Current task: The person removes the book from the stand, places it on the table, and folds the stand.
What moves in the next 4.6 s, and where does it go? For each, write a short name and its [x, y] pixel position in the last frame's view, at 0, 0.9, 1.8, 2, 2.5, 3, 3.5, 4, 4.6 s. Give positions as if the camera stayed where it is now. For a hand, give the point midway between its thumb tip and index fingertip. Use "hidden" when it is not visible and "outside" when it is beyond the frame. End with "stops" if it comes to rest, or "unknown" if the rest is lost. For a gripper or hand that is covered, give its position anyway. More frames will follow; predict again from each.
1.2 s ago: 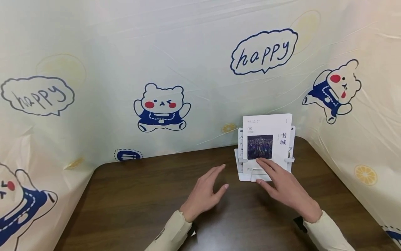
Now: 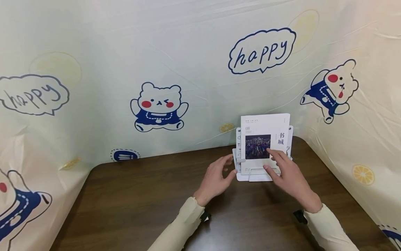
left hand: [229, 163] [235, 155] [235, 150] stops
right hand: [260, 159] [268, 154] [277, 147] [280, 145] [282, 144] [282, 145] stops

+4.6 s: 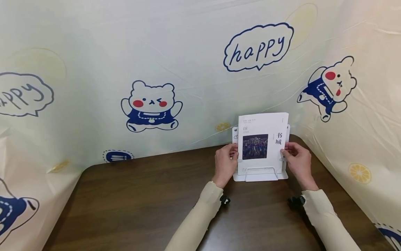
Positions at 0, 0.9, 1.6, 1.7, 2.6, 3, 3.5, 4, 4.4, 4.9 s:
white book with dark cover picture: [261, 143] [263, 133] [267, 128] [266, 128] [257, 131] [251, 134] [241, 139] [232, 146] [225, 151] [220, 158]
left hand: [233, 149] [233, 140] [234, 134] [233, 134] [225, 137] [219, 140] [210, 144] [201, 150] [194, 155] [189, 162]
right hand: [278, 147] [281, 137] [284, 131] [284, 131] [275, 135] [269, 139] [260, 144] [250, 149] [243, 154] [237, 159]

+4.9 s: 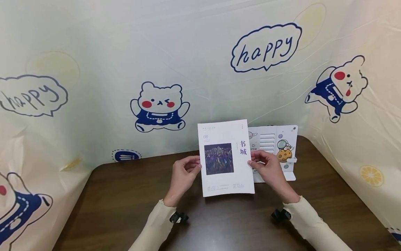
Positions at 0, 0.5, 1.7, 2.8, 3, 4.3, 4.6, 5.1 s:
white book with dark cover picture: [226, 158] [219, 166] [210, 182] [208, 189] stops
left hand: [196, 162] [189, 169] [179, 184] [178, 192] [178, 193] [177, 195] [175, 188] [182, 180]
right hand: [244, 159] [237, 165] [225, 180] [221, 186] [221, 187] [222, 190] [221, 188] [224, 182]

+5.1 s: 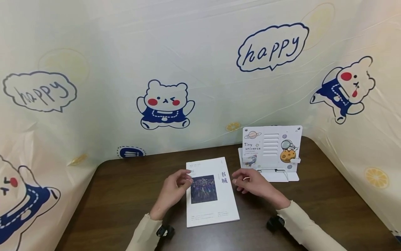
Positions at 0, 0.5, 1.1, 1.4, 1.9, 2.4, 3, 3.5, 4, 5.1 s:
left hand: [185, 177] [196, 172] [211, 163] [216, 158] [225, 154] [232, 150] [234, 149] [236, 148] [238, 147] [241, 155]
right hand: [227, 180] [233, 171] [244, 160] [250, 154] [259, 148] [267, 144] [278, 141] [291, 138] [297, 139] [294, 144]

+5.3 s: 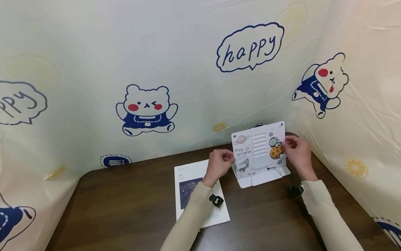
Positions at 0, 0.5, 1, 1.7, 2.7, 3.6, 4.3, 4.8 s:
white folding book stand with space cartoons: [260, 152] [261, 153] [261, 156] [263, 158] [263, 158] [267, 157] stops
left hand: [229, 158] [237, 165] [247, 175] [264, 178] [247, 166] [247, 169] [245, 172] [246, 172]
right hand: [278, 141] [271, 142] [263, 143] [255, 147] [263, 162] [271, 168] [281, 163] [276, 166]

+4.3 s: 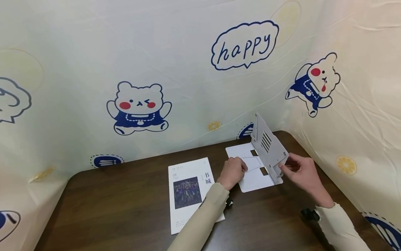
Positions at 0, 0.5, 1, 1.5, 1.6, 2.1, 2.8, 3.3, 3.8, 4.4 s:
white folding book stand with space cartoons: [266, 153] [263, 154] [255, 156] [252, 156] [251, 156] [248, 160] [245, 166] stops
left hand: [239, 170] [240, 171] [240, 168] [233, 154] [232, 152] [224, 154] [216, 169] [215, 174] stops
right hand: [275, 161] [271, 164] [260, 168] [254, 173] [252, 174] [246, 181] [241, 186] [247, 185] [254, 186] [254, 185]

